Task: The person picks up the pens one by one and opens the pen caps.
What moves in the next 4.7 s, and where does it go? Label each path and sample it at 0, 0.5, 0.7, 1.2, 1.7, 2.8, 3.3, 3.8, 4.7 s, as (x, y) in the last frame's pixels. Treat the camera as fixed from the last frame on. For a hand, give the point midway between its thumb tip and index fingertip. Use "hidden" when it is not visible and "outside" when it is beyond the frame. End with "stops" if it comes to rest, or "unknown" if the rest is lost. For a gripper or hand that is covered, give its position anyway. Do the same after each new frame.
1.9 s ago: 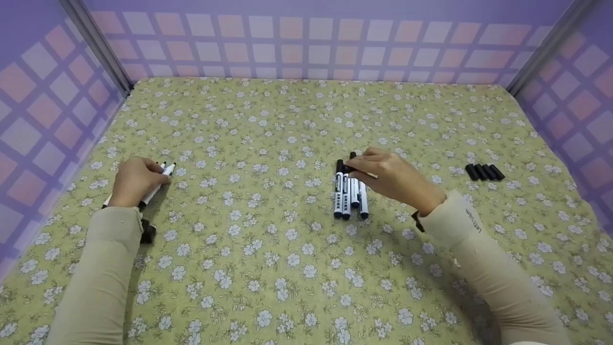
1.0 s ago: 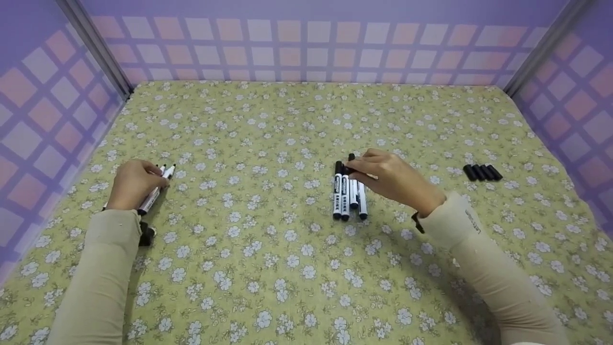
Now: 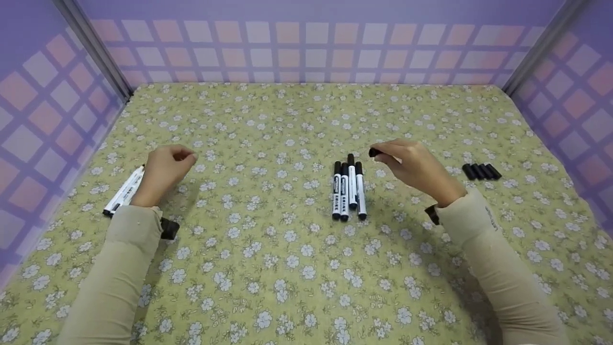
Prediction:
black pen cap: (374, 152) (398, 146) (407, 145) (430, 144) (448, 149) (461, 162) (461, 165) stops
left hand: (195, 152) (225, 153) (236, 155) (260, 162) (277, 169) (300, 173) (309, 173) (316, 173) (329, 173)
right hand: (369, 151) (392, 147) (401, 144) (423, 142) (438, 147) (455, 161) stops

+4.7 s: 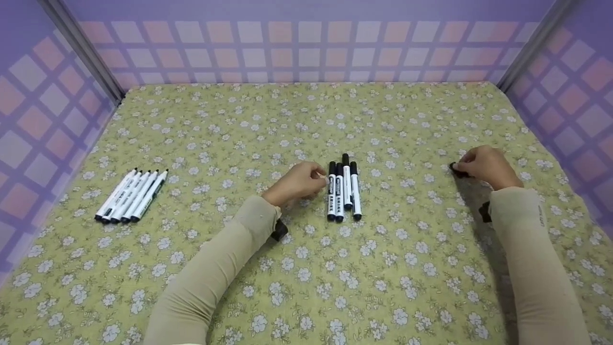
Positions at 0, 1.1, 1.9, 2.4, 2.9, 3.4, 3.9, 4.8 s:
white marker pen: (331, 196) (331, 195) (328, 195) (323, 194) (322, 192) (319, 191) (312, 183) (302, 164)
left hand: (324, 173) (331, 175) (328, 173) (326, 175) (326, 175) (327, 178) (322, 167) (309, 161)
right hand: (451, 164) (445, 160) (447, 161) (446, 162) (446, 161) (445, 159) (439, 157) (405, 138)

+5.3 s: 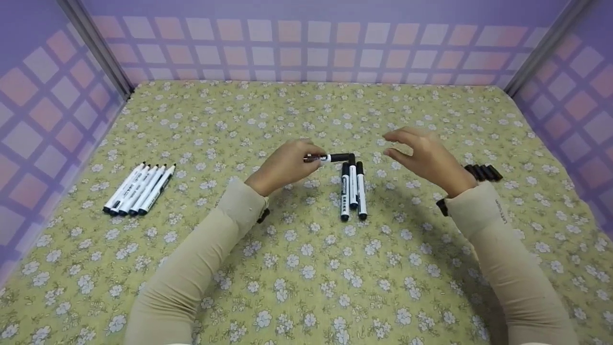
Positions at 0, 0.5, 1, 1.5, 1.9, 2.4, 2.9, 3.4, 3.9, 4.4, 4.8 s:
white marker pen: (311, 159) (318, 160) (323, 163) (323, 165) (323, 166) (323, 167) (323, 167) (324, 167) (322, 164) (315, 162) (307, 158)
black pen cap: (340, 157) (350, 159) (355, 163) (352, 165) (351, 165) (351, 165) (351, 165) (351, 166) (353, 163) stops
left hand: (321, 155) (331, 157) (336, 161) (336, 161) (337, 162) (337, 164) (338, 163) (338, 163) (334, 162) (327, 160) (318, 155)
right hand: (380, 143) (352, 155) (346, 163) (344, 164) (343, 164) (344, 164) (345, 165) (347, 164) stops

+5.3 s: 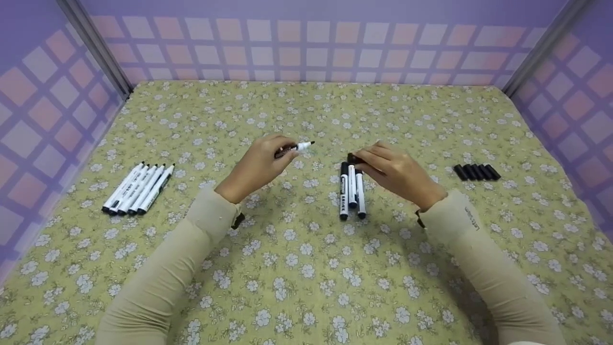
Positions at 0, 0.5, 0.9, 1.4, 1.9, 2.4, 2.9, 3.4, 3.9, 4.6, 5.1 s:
white marker pen: (287, 150) (259, 146) (238, 149) (214, 150) (189, 153) (167, 157) (141, 160) (124, 170) (120, 179) stops
left hand: (296, 147) (268, 140) (247, 141) (224, 143) (198, 144) (174, 146) (147, 150) (127, 159) (120, 166) (117, 172) (118, 172)

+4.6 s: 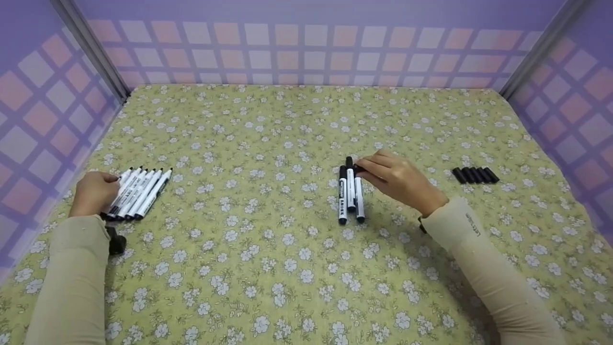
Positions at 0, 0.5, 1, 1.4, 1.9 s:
black pen cap: (360, 169) (360, 168) (361, 169) (368, 163) (380, 158)
left hand: (114, 177) (114, 177) (119, 168) (130, 161) (157, 153)
right hand: (353, 168) (354, 168) (355, 168) (363, 164) (374, 158)

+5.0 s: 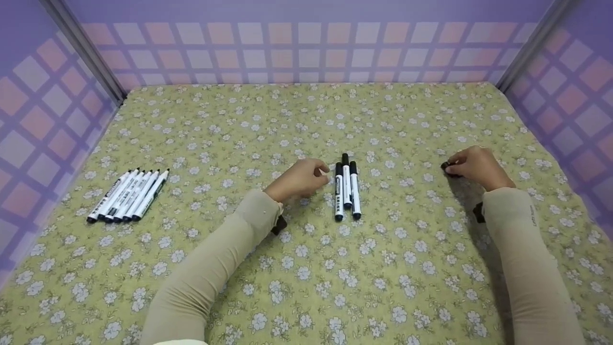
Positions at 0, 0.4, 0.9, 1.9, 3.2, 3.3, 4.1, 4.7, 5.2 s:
white marker pen with black cap: (339, 192) (339, 192) (339, 192) (333, 192) (324, 185) (324, 184) (311, 162) (315, 162) (322, 164)
left hand: (327, 172) (333, 172) (337, 170) (334, 179) (323, 175) (322, 174) (319, 159) (323, 161) (327, 163)

